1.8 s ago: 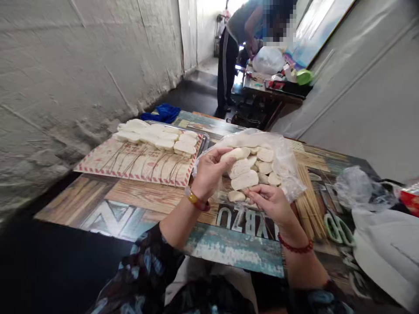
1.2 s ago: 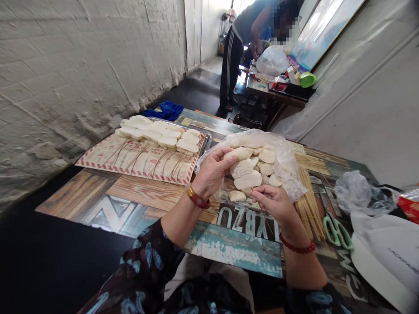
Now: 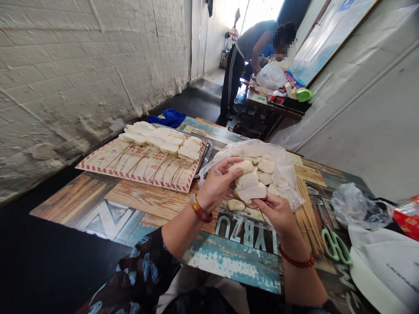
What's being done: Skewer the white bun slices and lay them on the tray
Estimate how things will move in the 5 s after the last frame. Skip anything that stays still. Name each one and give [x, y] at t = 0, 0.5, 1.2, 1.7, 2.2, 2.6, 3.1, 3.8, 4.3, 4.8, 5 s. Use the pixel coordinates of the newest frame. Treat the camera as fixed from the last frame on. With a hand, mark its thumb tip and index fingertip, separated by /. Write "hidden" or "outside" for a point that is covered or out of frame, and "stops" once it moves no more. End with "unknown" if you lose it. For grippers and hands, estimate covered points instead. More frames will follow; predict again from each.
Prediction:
skewer of three white bun slices: [248, 181] [248, 182] [249, 183] [250, 185] [244, 178] [241, 173] [239, 177] [244, 177] [165, 143] [120, 132] [126, 132]
left hand: [246, 169]/[244, 162] [246, 168]/[245, 160] [248, 170]/[248, 166] [250, 172]/[249, 169] [249, 172]/[249, 166] [246, 169]/[245, 162] [236, 162]/[242, 162] [228, 160]/[241, 164] unknown
right hand: [252, 200]/[249, 201] [254, 200]/[248, 199] [254, 200]/[249, 198] [251, 201]/[252, 209] [248, 199]/[245, 200] [246, 201]/[244, 205] [245, 206]/[244, 208] [250, 209]/[249, 207] [155, 180]/[170, 179] [116, 145]/[116, 147] [117, 144]/[114, 148]

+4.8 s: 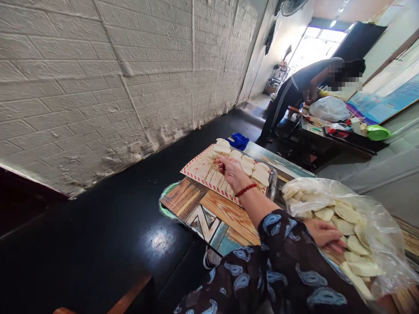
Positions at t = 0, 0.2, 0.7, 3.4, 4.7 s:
left hand: [361, 228]/[356, 231] [350, 236]/[342, 236] [346, 232]/[341, 233] [324, 197]/[318, 197] [353, 219]/[336, 209]
right hand: [216, 157]/[220, 160] [214, 156]/[216, 159] [213, 170]/[216, 174] unknown

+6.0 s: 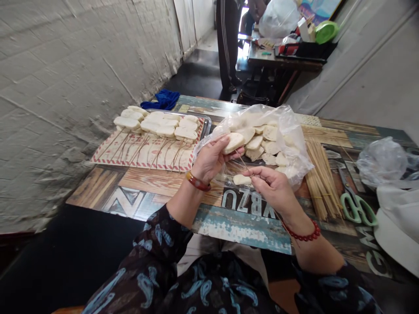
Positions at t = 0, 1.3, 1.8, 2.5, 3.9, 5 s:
pair of bamboo skewers: [245, 168] [239, 167] [247, 174] [253, 171] [263, 177] [252, 164]
oval white bun slice: [232, 143] [234, 144] [236, 148] [245, 154] [257, 162] [250, 150]
left hand: [233, 137]/[237, 137] [230, 135]/[237, 134] [241, 150]/[245, 138] [248, 155]/[251, 142] [254, 165]/[258, 143] [250, 147]/[251, 138]
right hand: [251, 179]/[242, 178] [248, 174]/[241, 173] [253, 175]/[246, 177] [253, 175]/[246, 177] [255, 177]/[252, 187] [255, 167]/[249, 169]

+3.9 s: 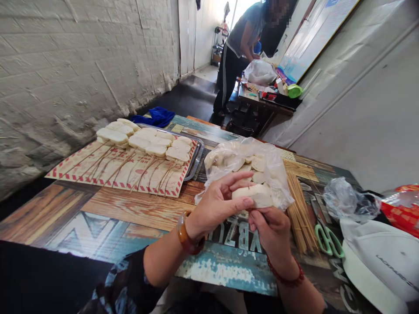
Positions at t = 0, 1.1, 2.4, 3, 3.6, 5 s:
pair of bamboo skewers: [257, 210] [246, 196] [286, 185] [258, 203] [246, 204] [246, 205]
oval white bun slice: [253, 196] [247, 183] [289, 171] [254, 188] [242, 190] [241, 191]
oval white bun slice: hidden hidden [244, 166] [232, 171] [226, 169] [233, 174]
left hand: [256, 203]/[256, 179] [249, 183]/[247, 171] [251, 172]/[245, 166] [239, 170]/[237, 166] [230, 164]/[233, 165] [243, 175]/[238, 170]
right hand: [250, 210]/[247, 220] [250, 200]/[243, 200] [291, 191]/[279, 188] [261, 205]/[254, 206] [248, 207]/[242, 206] [248, 206]/[242, 208]

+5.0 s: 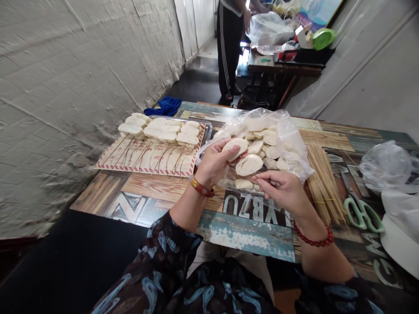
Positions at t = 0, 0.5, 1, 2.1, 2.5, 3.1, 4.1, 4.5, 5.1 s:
pair of bamboo skewers: [254, 179] [254, 176] [254, 176] [269, 184] [269, 187] [269, 187] [267, 186] [263, 185] [257, 172]
oval white bun slice: [249, 166] [250, 164] [250, 164] [269, 176] [270, 179] [270, 180] [265, 178] [263, 176] [254, 162]
oval white bun slice: [236, 148] [234, 148] [237, 148] [247, 160] [250, 163] [252, 165] [251, 162] [252, 161] [247, 148]
left hand: [245, 147]/[242, 144] [228, 132]/[240, 139] [239, 142]/[246, 143] [247, 158]/[259, 154] [252, 162]/[262, 160] [254, 162]/[265, 161] [252, 159]/[261, 157] [253, 157]/[260, 165] [254, 152]/[254, 151]
right hand: [256, 179]/[251, 182] [256, 179]/[251, 180] [255, 178]/[250, 179] [260, 181]/[263, 195] [258, 183]/[260, 193] [259, 183]/[260, 195] [255, 182]/[256, 191] [254, 180]/[254, 186] [254, 172]/[252, 176]

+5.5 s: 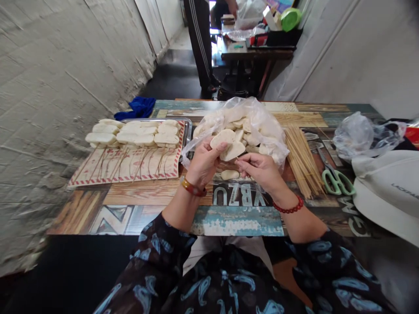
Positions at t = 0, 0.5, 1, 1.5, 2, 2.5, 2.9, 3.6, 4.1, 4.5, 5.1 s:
pair of bamboo skewers: [237, 161] [233, 165] [235, 164] [271, 146] [267, 148] [266, 150] [259, 154] [252, 159] [240, 169] [244, 165] [244, 166]
oval white bun slice: [232, 152] [230, 155] [233, 154] [272, 131] [266, 134] [265, 136] [257, 142] [246, 149] [234, 161] [238, 157] [238, 157]
oval white bun slice: [223, 140] [223, 144] [225, 141] [266, 113] [260, 114] [257, 119] [247, 126] [235, 135] [221, 151] [227, 147] [227, 147]
small white bun slice: hidden hidden hidden [234, 159] [234, 159] [227, 141] [218, 139] [204, 137] [201, 137] [203, 133] [203, 133]
left hand: [230, 144]/[228, 139] [225, 138]/[225, 140] [223, 136]/[227, 136] [217, 137]/[217, 135] [230, 160]/[232, 157] [227, 145]/[228, 135] [218, 142]/[218, 131] [201, 130]/[212, 139] [198, 130]/[208, 137] [203, 134]/[205, 129] [208, 139]/[206, 128]
right hand: [235, 163]/[235, 166] [231, 166]/[231, 170] [234, 163]/[235, 167] [268, 143]/[267, 145] [265, 145]/[261, 147] [263, 150]/[262, 152] [256, 156]/[256, 158] [248, 162]/[246, 164] [236, 171]/[235, 174] [240, 166]/[241, 170] [240, 167]/[239, 171]

